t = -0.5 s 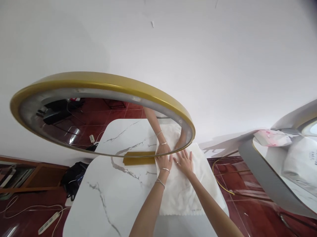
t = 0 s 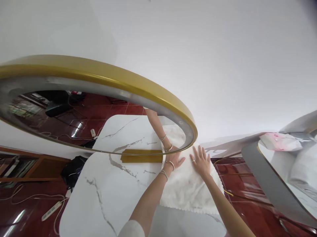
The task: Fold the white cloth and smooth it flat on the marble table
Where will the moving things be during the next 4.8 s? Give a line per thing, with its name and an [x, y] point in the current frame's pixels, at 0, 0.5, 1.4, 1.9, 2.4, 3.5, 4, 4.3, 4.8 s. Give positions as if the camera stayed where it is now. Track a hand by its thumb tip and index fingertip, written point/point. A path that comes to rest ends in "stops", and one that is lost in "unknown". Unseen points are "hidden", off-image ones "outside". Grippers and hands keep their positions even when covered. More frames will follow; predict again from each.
white cloth: [191, 182] [191, 196] [187, 213] [184, 206] [166, 198] [134, 199] [115, 194] [110, 181] [106, 182]
left hand: [185, 159]/[183, 150] [183, 172]/[182, 159] [180, 217]/[181, 202] [162, 169]/[161, 161] [156, 173]/[151, 161] [140, 216]/[137, 194] [117, 193]/[116, 180] [112, 163]/[109, 154] [105, 165]/[101, 156]
right hand: [192, 156]/[194, 148] [193, 186]/[194, 174] [193, 206]/[197, 192] [190, 190]/[194, 177] [170, 182]/[172, 170] [141, 175]/[144, 164] [122, 172]/[121, 162] [115, 161]/[119, 152] [107, 166]/[108, 159]

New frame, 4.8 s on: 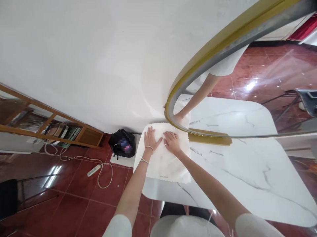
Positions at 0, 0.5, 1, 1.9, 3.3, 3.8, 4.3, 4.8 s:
white cloth: [164, 153] [162, 176] [209, 175] [168, 175] [263, 184] outside outside outside
left hand: [161, 138]/[155, 130] [155, 159]/[147, 151] [203, 165]/[198, 151] [158, 170]/[155, 160] [231, 155]/[231, 154] outside outside outside
right hand: [165, 140]/[163, 133] [160, 178]/[160, 163] [206, 177]/[208, 164] [170, 177]/[172, 163] [275, 161]/[267, 160] outside unknown

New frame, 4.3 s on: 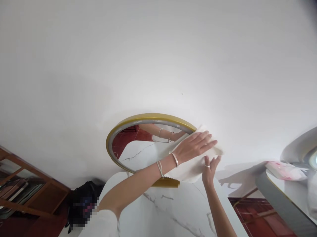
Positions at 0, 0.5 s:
left hand: [202, 146]/[215, 142] [197, 134]/[204, 132]

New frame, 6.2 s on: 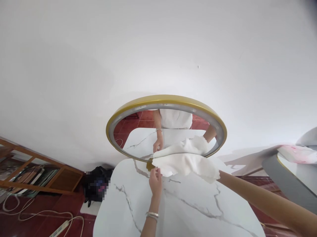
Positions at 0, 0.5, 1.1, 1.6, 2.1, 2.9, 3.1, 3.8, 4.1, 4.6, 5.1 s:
white cloth: [186, 166] [215, 137] [198, 175] [206, 185] [199, 211] [204, 224] [212, 234] outside [200, 222] [200, 216] [204, 206]
left hand: [160, 170]/[160, 171] [168, 144]/[168, 143] [174, 179]/[176, 181] [181, 187]/[181, 187] [163, 196]/[167, 194] [172, 229]/[173, 228] [164, 220]/[165, 217] [167, 182]/[165, 175] [176, 198]/[176, 188] [183, 189]/[179, 176] [189, 177]/[183, 166]

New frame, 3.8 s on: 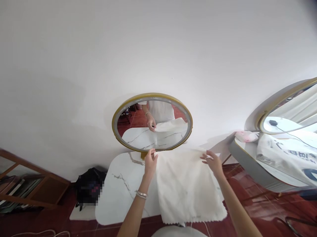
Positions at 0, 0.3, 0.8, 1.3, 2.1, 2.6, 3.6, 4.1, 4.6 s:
white cloth: [188, 186] [183, 188] [184, 187] [187, 180] [192, 169] [197, 183] [194, 169] [197, 181] [197, 178]
left hand: [157, 156]/[155, 153] [165, 176]/[165, 169] [171, 171]/[168, 161] [176, 162]/[170, 154] [186, 150]/[185, 146] [193, 169]/[189, 157] [192, 181]/[189, 170] [192, 191]/[190, 178] [191, 178]/[186, 167]
right hand: [206, 156]/[205, 155] [189, 173]/[189, 169] [184, 171]/[184, 164] [180, 162]/[179, 155] [188, 148]/[190, 143] [197, 175]/[196, 164] [196, 163]/[196, 157] [205, 189]/[205, 175] [203, 182]/[204, 169]

